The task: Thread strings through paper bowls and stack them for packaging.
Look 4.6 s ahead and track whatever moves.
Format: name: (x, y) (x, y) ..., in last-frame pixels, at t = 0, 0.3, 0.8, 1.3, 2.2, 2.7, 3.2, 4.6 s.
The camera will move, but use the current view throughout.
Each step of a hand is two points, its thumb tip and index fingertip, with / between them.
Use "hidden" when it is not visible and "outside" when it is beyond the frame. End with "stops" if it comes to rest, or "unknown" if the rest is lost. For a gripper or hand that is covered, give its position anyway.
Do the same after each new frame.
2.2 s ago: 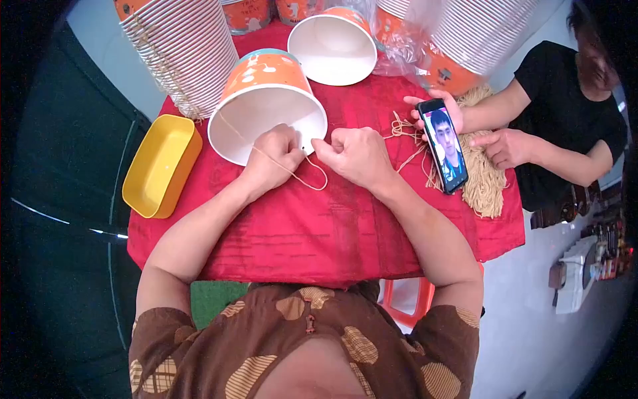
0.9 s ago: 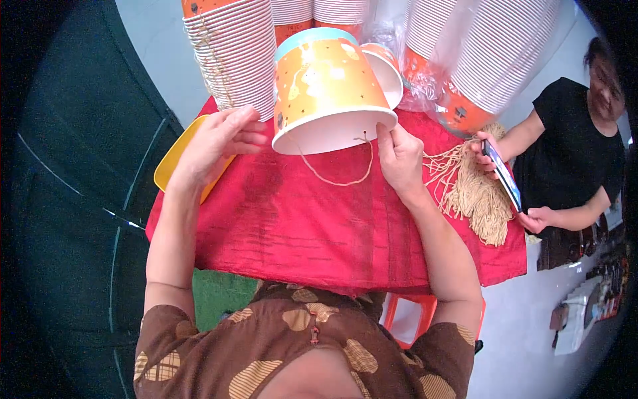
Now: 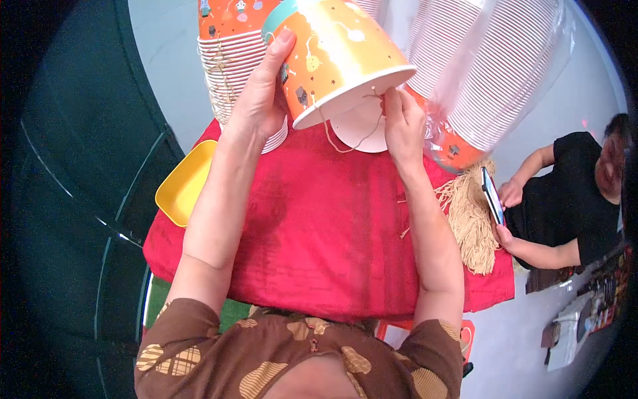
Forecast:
orange paper bowl with teal base: (337, 60) (346, 70) (343, 70) (330, 71) (334, 74) (340, 80) stops
tan string: (345, 151) (346, 160) (347, 166) (336, 149) (334, 113) hidden hidden (378, 119)
left hand: (288, 33)/(305, 40) (303, 49)/(318, 47) (299, 49)/(317, 48) (272, 40)/(300, 47) (297, 51)/(317, 59) (299, 54)/(323, 65) (294, 52)/(316, 58) (292, 56)/(309, 56)
right hand: (392, 86)/(385, 96) (382, 95)/(382, 101) (379, 101)/(382, 103) (376, 105)/(377, 108) (335, 121)/(329, 111) (335, 114)/(334, 113) (331, 113)/(338, 118) (325, 125)/(335, 129)

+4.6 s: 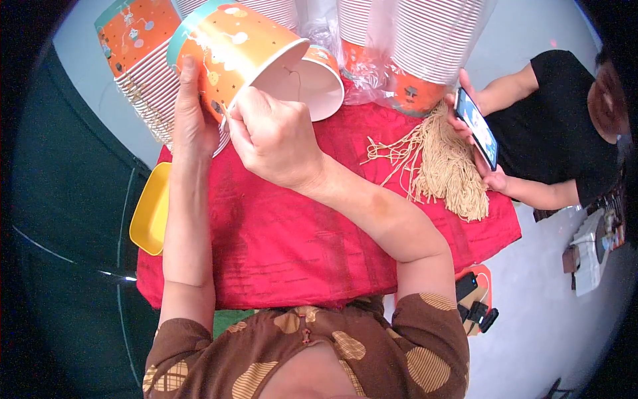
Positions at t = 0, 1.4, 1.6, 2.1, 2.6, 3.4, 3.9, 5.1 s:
orange paper bowl with teal base: (239, 58) (168, 61) (173, 61) (228, 54) (106, 67) (46, 108) hidden (68, 47)
tan string: (297, 85) (257, 132) (257, 134) (270, 140) (210, 158) (108, 113) (104, 73) hidden
left hand: (187, 60)/(213, 50) (152, 56)/(185, 39) (150, 56)/(187, 38) (156, 56)/(194, 41) (84, 72)/(133, 41) (44, 103)/(53, 100) unknown
right hand: (236, 114)/(244, 114) (328, 47)/(326, 38) (321, 50)/(324, 43) (309, 57)/(317, 55) (336, 38)/(339, 19) (357, 34)/(349, 24) (357, 40)/(345, 34) (352, 46)/(345, 40)

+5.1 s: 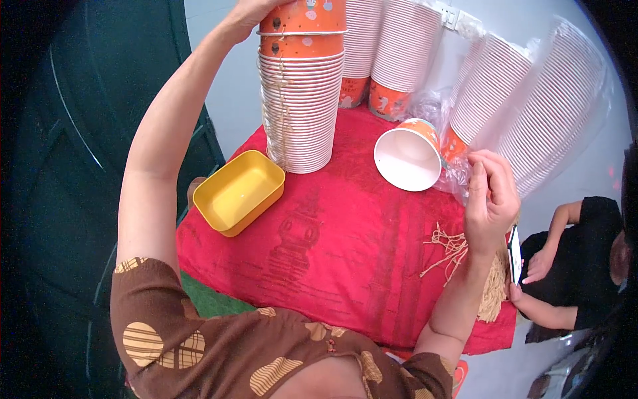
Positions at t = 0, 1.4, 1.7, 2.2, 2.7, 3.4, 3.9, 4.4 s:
orange paper bowl with teal base: (303, 15) (339, 42) (323, 37) (342, 39) (360, 39) (307, 21) (295, 16) (293, 20)
left hand: outside (309, 8)/outside (285, 12)/outside (293, 12)/outside outside outside outside outside
right hand: (477, 166)/(475, 160) (467, 164)/(466, 159) (464, 165)/(464, 160) (444, 171)/(446, 165) (412, 181)/(418, 184) (387, 194)/(393, 191) (378, 198)/(383, 194) (363, 201)/(369, 199)

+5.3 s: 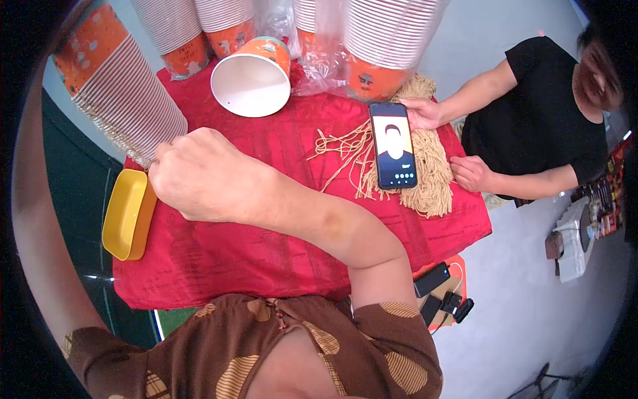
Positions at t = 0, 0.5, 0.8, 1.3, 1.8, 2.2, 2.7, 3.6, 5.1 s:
orange paper bowl with teal base: (90, 48) (84, 58) (80, 65) (71, 82) stops
orange paper bowl with white inside: (252, 79) (252, 79) (252, 79) (252, 79) (252, 79) (246, 81) (232, 113) (219, 128) (216, 132)
right hand: (176, 181)/(174, 173) (178, 187)/(178, 179) (189, 184)/(194, 178) (269, 144)/(275, 142) (290, 99)/(310, 104) (292, 87)/(301, 95) (298, 80)/(300, 93) outside outside

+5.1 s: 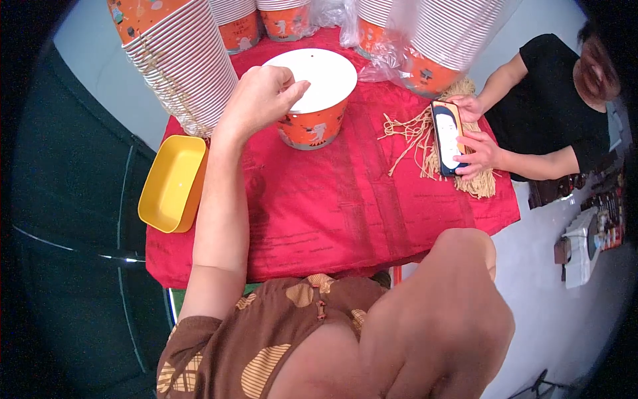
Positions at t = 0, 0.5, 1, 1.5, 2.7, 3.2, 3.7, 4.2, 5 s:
tan string: hidden hidden hidden hidden (389, 138) (396, 123) (324, 82) (316, 80) (318, 92)
left hand: (304, 83)/(286, 92) (304, 83)/(285, 94) (304, 81)/(287, 90) (304, 83)/(285, 92) (309, 120)/(285, 115) (296, 80)/(295, 78) (318, 84)/(318, 82) (312, 76)/(306, 87) (299, 79)/(294, 81)
right hand: outside/(441, 392) (418, 384)/(389, 377) (396, 162)/(397, 161) (388, 137)/(387, 133) (333, 174)/(335, 165) (309, 115)/(306, 86) (324, 80)/(325, 53) (321, 80)/(318, 83) (322, 93)/(323, 99)

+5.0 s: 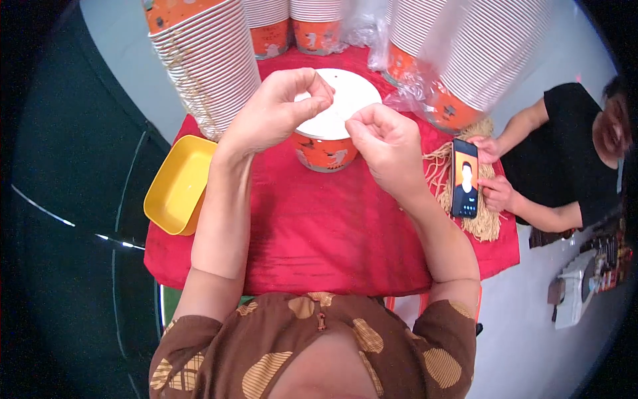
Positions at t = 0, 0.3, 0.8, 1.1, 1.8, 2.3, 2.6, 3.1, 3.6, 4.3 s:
orange paper bowl with white inside: (332, 120) (329, 117) (311, 110) (321, 109) (319, 112) (310, 81) (318, 71) (314, 90) (309, 102) (310, 109)
tan string: (345, 121) (349, 122) (355, 107) (353, 110) (349, 114) (354, 112) (365, 130) (343, 129) (341, 140) (347, 137)
left hand: (328, 104)/(323, 106) (285, 127)/(297, 115) (304, 106)/(305, 99) (309, 110)/(305, 100) (314, 113)/(314, 110) (325, 117)/(324, 118) (333, 121)/(335, 120) (319, 120)/(322, 117) (330, 133)/(326, 133) (332, 141)/(328, 140)
right hand: (349, 123)/(349, 129) (353, 123)/(351, 128) (365, 118)/(367, 119) (361, 121)/(365, 124) (356, 124)/(361, 128) (356, 110)/(352, 117) (359, 108)/(353, 116) (345, 127)/(345, 134) (340, 138)/(341, 144) (351, 135)/(351, 133)

